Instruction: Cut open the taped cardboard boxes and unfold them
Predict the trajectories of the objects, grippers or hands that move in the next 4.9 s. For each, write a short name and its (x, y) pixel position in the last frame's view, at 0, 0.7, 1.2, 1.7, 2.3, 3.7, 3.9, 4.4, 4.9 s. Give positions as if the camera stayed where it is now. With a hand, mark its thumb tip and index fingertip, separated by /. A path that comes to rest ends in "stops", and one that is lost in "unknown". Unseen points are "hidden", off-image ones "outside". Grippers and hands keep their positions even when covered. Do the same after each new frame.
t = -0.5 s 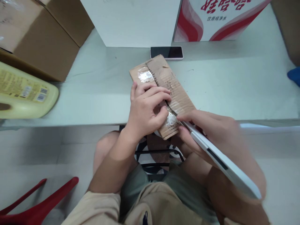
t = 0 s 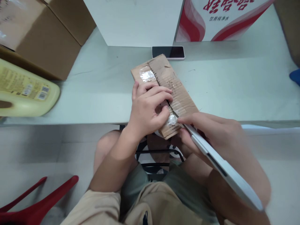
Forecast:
white utility knife: (216, 159) (220, 162) (226, 160) (224, 143) (222, 125) (211, 115) (207, 117) stops
left hand: (166, 107)/(171, 105) (165, 107)/(171, 105) (165, 106)/(171, 104) (165, 107)/(170, 100) (168, 108)/(171, 97) (161, 109)/(159, 110) (163, 111)/(160, 111) (162, 112)/(163, 111) (163, 112)/(162, 113)

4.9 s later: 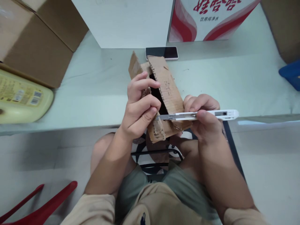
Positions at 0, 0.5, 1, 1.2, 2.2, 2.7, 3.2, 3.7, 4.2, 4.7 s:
left hand: (156, 113)/(156, 113) (158, 114)/(160, 114) (157, 114)/(159, 113) (158, 114)/(157, 115) (158, 116)/(157, 115) (158, 115)/(159, 115) (158, 117)/(158, 117) stops

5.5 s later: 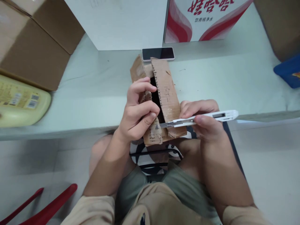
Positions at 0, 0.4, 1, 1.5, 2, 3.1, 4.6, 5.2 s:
white utility knife: (198, 119) (198, 120) (198, 119) (200, 109) (196, 109) (212, 99) (191, 98) (190, 98)
left hand: (155, 116)/(154, 117) (155, 119)/(153, 116) (154, 118)/(152, 116) (158, 111)/(162, 107) (169, 127)/(162, 113) (151, 108)/(146, 107) (147, 103)/(141, 110) (144, 101)/(138, 108)
right hand: (194, 118)/(184, 119) (195, 118)/(186, 119) (197, 116)/(187, 120) (208, 103)/(195, 107) (201, 106)/(189, 106) (236, 86)/(200, 88) (172, 111)/(181, 91) (172, 112)/(179, 91)

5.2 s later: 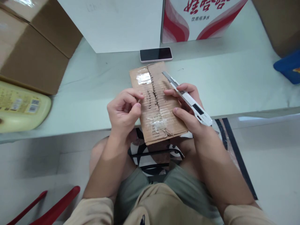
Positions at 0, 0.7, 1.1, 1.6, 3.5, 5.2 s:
small taped cardboard box: (158, 103) (158, 102) (158, 102) (158, 102) (130, 79) (147, 83)
white utility knife: (187, 98) (188, 99) (187, 99) (188, 99) (175, 99) hidden
left hand: (141, 103)/(135, 110) (144, 101)/(131, 98) (128, 98)/(124, 93) (164, 207)/(164, 192) (111, 94)/(109, 94) (129, 98)/(132, 103)
right hand: (170, 112)/(177, 91) (171, 111)/(174, 91) (172, 110)/(174, 91) (171, 111)/(175, 91) (162, 112)/(159, 90) (169, 106)/(164, 104)

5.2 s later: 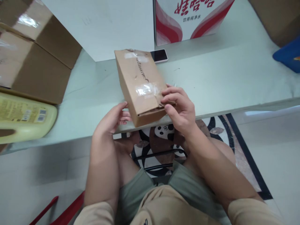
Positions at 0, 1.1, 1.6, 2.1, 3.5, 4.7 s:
small taped cardboard box: (142, 86) (132, 104) (149, 107) (151, 108) stops
white utility knife: hidden (169, 99) (207, 67) (163, 95) (158, 102) (176, 102)
left hand: (128, 101)/(131, 106) (109, 99)/(106, 87) (129, 101)/(126, 88) (136, 102)/(133, 90) stops
right hand: (164, 106)/(159, 105) (169, 108)/(166, 105) (160, 95)/(164, 81) (160, 100)/(151, 92) (158, 108)/(149, 105) (175, 109)/(163, 100)

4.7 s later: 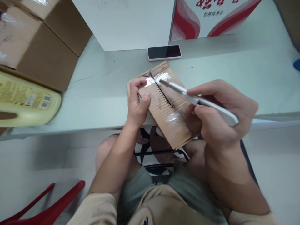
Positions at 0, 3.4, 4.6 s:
small taped cardboard box: (165, 104) (167, 109) (136, 109)
white utility knife: (197, 101) (187, 92) (199, 91)
left hand: (150, 98)/(146, 83) (144, 92)/(142, 81) (111, 91)/(109, 82)
right hand: (197, 108)/(187, 97) (178, 107)/(187, 103) (180, 104)/(180, 99)

